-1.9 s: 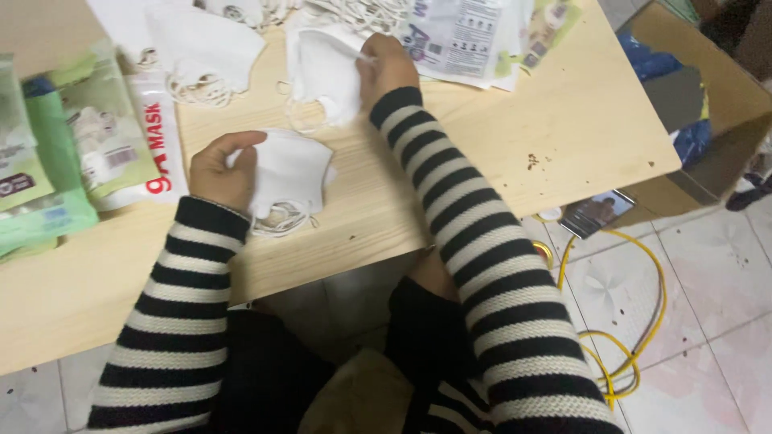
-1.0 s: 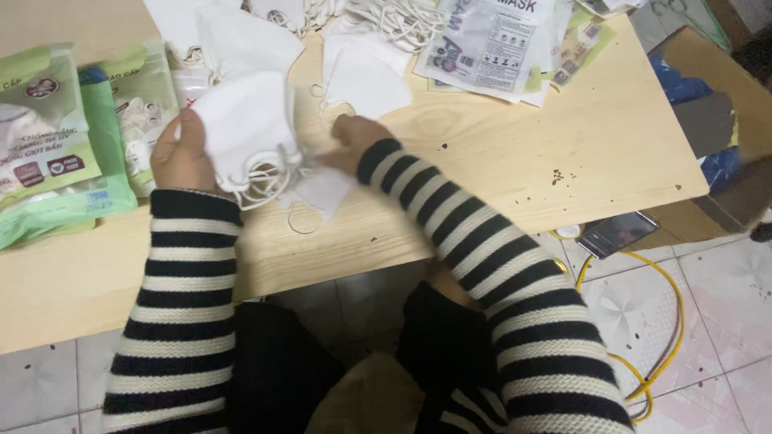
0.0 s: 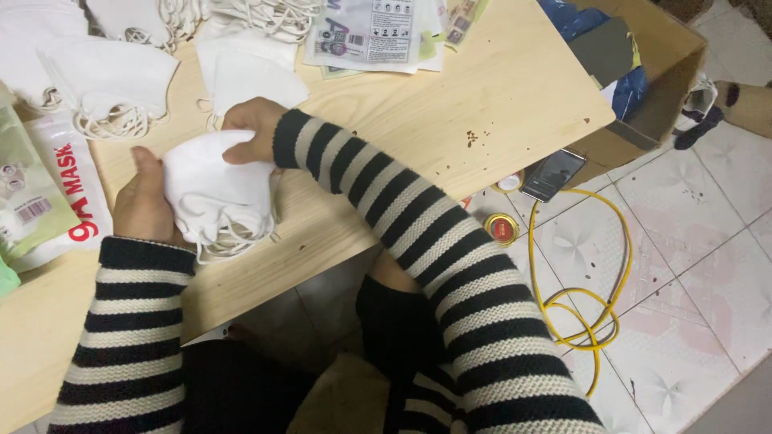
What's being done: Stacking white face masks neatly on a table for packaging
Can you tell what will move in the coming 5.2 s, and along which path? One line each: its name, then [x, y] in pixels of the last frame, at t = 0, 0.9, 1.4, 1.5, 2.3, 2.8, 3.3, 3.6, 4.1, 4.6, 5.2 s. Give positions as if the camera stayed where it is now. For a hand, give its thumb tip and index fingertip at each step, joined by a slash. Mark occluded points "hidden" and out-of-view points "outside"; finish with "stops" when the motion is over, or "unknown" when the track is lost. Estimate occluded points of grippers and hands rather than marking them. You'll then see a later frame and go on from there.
stack of white face masks: [221, 193] [222, 186] [227, 207] [227, 209] [221, 191] [222, 191] [219, 196] [101, 158] [134, 167] [218, 188] [223, 202]
white face mask: [256, 82] [244, 82] [222, 137] [215, 157] hidden hidden hidden hidden hidden hidden hidden
small bunch of white face masks: hidden hidden hidden hidden hidden hidden hidden [238, 199] [241, 170] [259, 113] [263, 111]
left hand: [142, 147]/[190, 169] [166, 163]/[178, 154] [167, 165]/[180, 155] [163, 161]/[176, 149] [160, 159]/[183, 151] [152, 158]/[170, 148] [182, 165]/[179, 146] [51, 156]/[52, 119] [79, 156]/[87, 121] [180, 170]/[180, 163] [176, 174]/[181, 159]
right hand: [223, 158]/[229, 146] [279, 72]/[281, 69] [250, 89]/[253, 85] [241, 108]/[242, 101] [209, 158]/[197, 133] [200, 118]/[205, 116] [200, 146]/[208, 143] [225, 136]/[241, 115] [260, 153]/[249, 127] [305, 89]/[285, 84] [225, 80]/[229, 67]

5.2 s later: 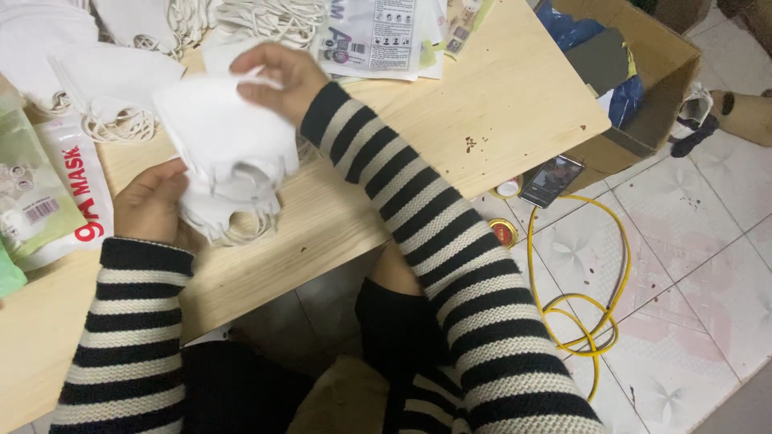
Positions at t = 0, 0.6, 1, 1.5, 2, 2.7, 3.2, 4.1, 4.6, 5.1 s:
stack of white face masks: [229, 205] [227, 190] [220, 192] [220, 189] [233, 191] [239, 193] [238, 193] [220, 193] [213, 181] [209, 177]
small bunch of white face masks: [278, 114] [313, 100] stops
white face mask: [226, 133] [225, 179] hidden hidden hidden hidden hidden hidden hidden hidden
white face mask: hidden hidden hidden hidden hidden hidden [268, 107] [203, 165] [209, 171] hidden
left hand: [185, 177]/[190, 163] [169, 163]/[189, 161] [160, 165]/[172, 156] [142, 155]/[174, 158] [195, 176]/[190, 165] [197, 185]/[212, 172] [196, 183]/[211, 172] [113, 151]/[161, 135] [132, 154]/[177, 150] [144, 154]/[172, 154]
right hand: [234, 88]/[238, 75] [216, 162]/[205, 134] [209, 154]/[207, 144] [217, 151]/[222, 142] [281, 107]/[297, 70] [295, 112]/[302, 82] [295, 113]/[305, 79] [225, 130]/[218, 113] [223, 138]/[216, 124] [229, 115]/[224, 115]

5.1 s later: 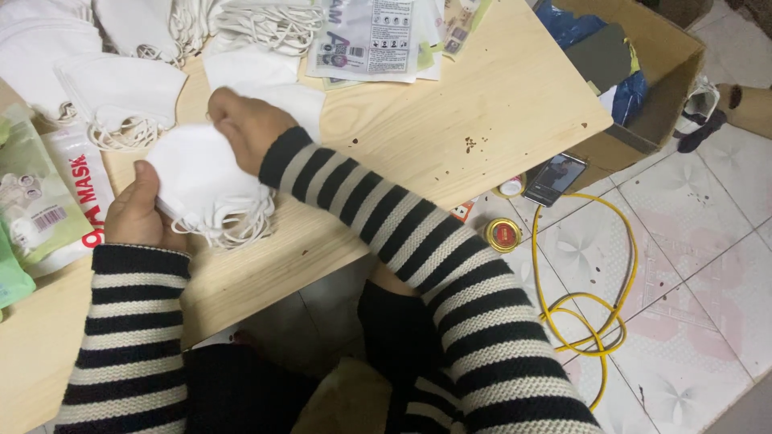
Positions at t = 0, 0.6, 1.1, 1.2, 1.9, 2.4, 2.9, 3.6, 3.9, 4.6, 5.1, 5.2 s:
stack of white face masks: [207, 183] [221, 193] [239, 196] [237, 196] [222, 189] [228, 203] [220, 185] [224, 190] [229, 203] [213, 185] [219, 189] [219, 190]
white face mask: hidden hidden hidden [270, 111] [241, 81] [204, 168] hidden hidden hidden hidden hidden hidden
white face mask: hidden hidden hidden hidden hidden hidden [269, 111] [247, 89] [213, 154] hidden hidden hidden
left hand: [144, 161]/[172, 161] [180, 172]/[190, 163] [199, 177]/[197, 174] [192, 175]/[191, 178] [175, 172]/[179, 164] [132, 159]/[164, 152] [183, 169]/[184, 158] [186, 175]/[187, 165] [176, 173]/[179, 162] [179, 172]/[178, 165] [188, 176]/[184, 172] [188, 176]/[184, 170]
right hand: [226, 122]/[221, 122] [230, 142]/[234, 141] [295, 121]/[311, 89] [294, 121]/[310, 87] [261, 73]/[266, 56] [223, 160]/[225, 139] [282, 114]/[300, 87] [271, 69]/[272, 58] [233, 120]/[235, 115] [263, 116]/[261, 110] [275, 124]/[276, 111] [288, 123]/[280, 116]

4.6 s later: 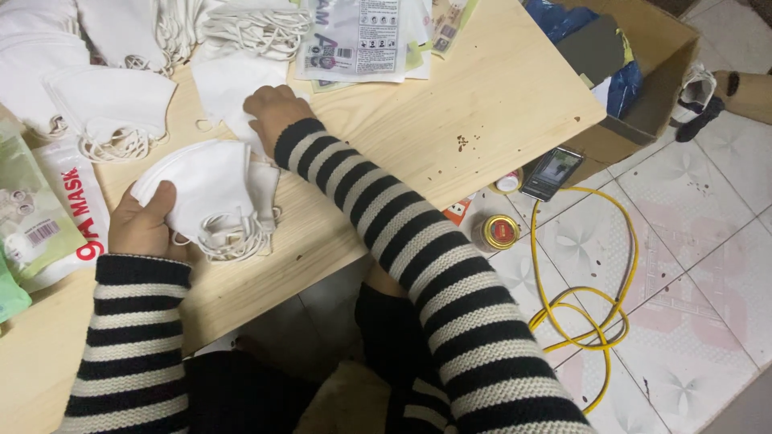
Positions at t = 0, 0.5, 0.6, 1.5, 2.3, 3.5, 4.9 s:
stack of white face masks: [205, 193] [212, 197] [211, 197] [217, 201] [217, 214] [225, 212] [224, 210]
white face mask: [251, 124] [251, 124] [251, 124] [265, 133] [226, 178] [228, 206] hidden
left hand: [170, 181]/[169, 174] [179, 185]/[175, 181] [179, 185]/[175, 178] [186, 187]/[180, 179] [185, 185]/[184, 179] [196, 185]/[194, 171] [189, 192]/[184, 186]
right hand: [253, 121]/[251, 115] [266, 128]/[267, 115] [280, 127]/[272, 120] [279, 129]/[280, 120] [200, 175]/[213, 150] [203, 184]/[219, 173] [254, 76]/[255, 68]

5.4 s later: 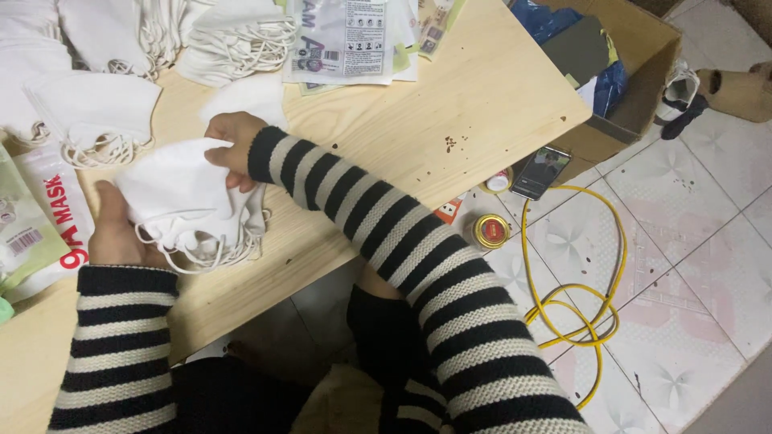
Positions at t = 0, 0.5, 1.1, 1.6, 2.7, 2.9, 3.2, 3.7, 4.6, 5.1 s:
stack of white face masks: [205, 217] [185, 197] [192, 202] [206, 208] [209, 210] [211, 207] [209, 215] [218, 214] [192, 195] [147, 181]
white face mask: [247, 99] [238, 103] [254, 147] [264, 147] [205, 194] [205, 195] [204, 203] [200, 188] hidden hidden
left hand: [110, 179]/[149, 177] [145, 191]/[143, 179] [153, 194]/[151, 180] [175, 197]/[172, 183] [169, 187]/[168, 185] [146, 179]/[156, 189] [170, 176]/[157, 184] [188, 202]/[178, 181] [134, 184]/[136, 180] [104, 189]/[90, 169]
right hand: [205, 153]/[210, 149] [237, 150]/[241, 131] [262, 169]/[272, 153] [271, 149]/[275, 109] [206, 160]/[195, 148] [211, 161]/[198, 145] [206, 174]/[202, 164] [196, 140]/[199, 139] [252, 152]/[262, 127] [213, 151]/[227, 146]

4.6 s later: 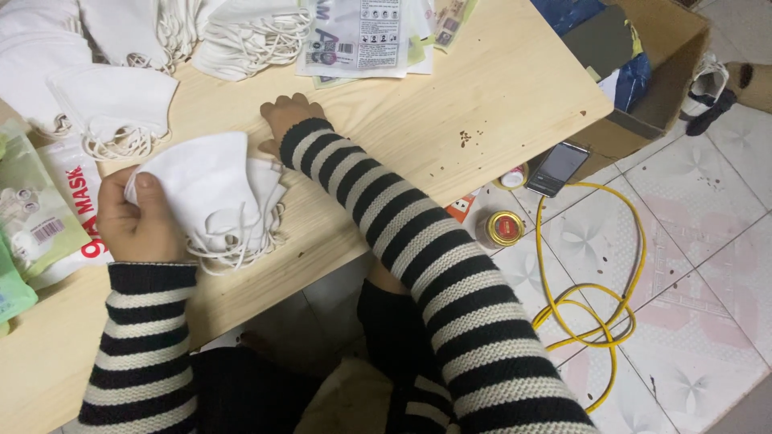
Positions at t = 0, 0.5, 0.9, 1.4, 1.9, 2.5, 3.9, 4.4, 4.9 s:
stack of white face masks: [199, 187] [156, 172] [100, 166] [136, 171] [171, 183] [174, 187] [171, 182] [167, 184] [140, 190]
loose pile of white face masks: [259, 205] [259, 205] [210, 220] [238, 155] [249, 152] [227, 157] stops
white face mask: hidden hidden hidden hidden hidden hidden [258, 124] [247, 128] [193, 155]
left hand: [142, 175]/[144, 171] [114, 180]/[101, 160] [66, 184]/[59, 161] [85, 179]/[84, 150] [122, 181]/[116, 164] [123, 182]/[120, 172] [120, 179]/[122, 163] [117, 179]/[120, 163] [98, 178]/[99, 161]
right hand: [260, 144]/[270, 119] [221, 143]/[235, 139] [223, 215]/[220, 153] [261, 154]/[249, 112] [264, 137]/[265, 109] [247, 95]/[244, 85] [268, 131]/[282, 80] [271, 120]/[270, 100] [203, 131]/[218, 122]

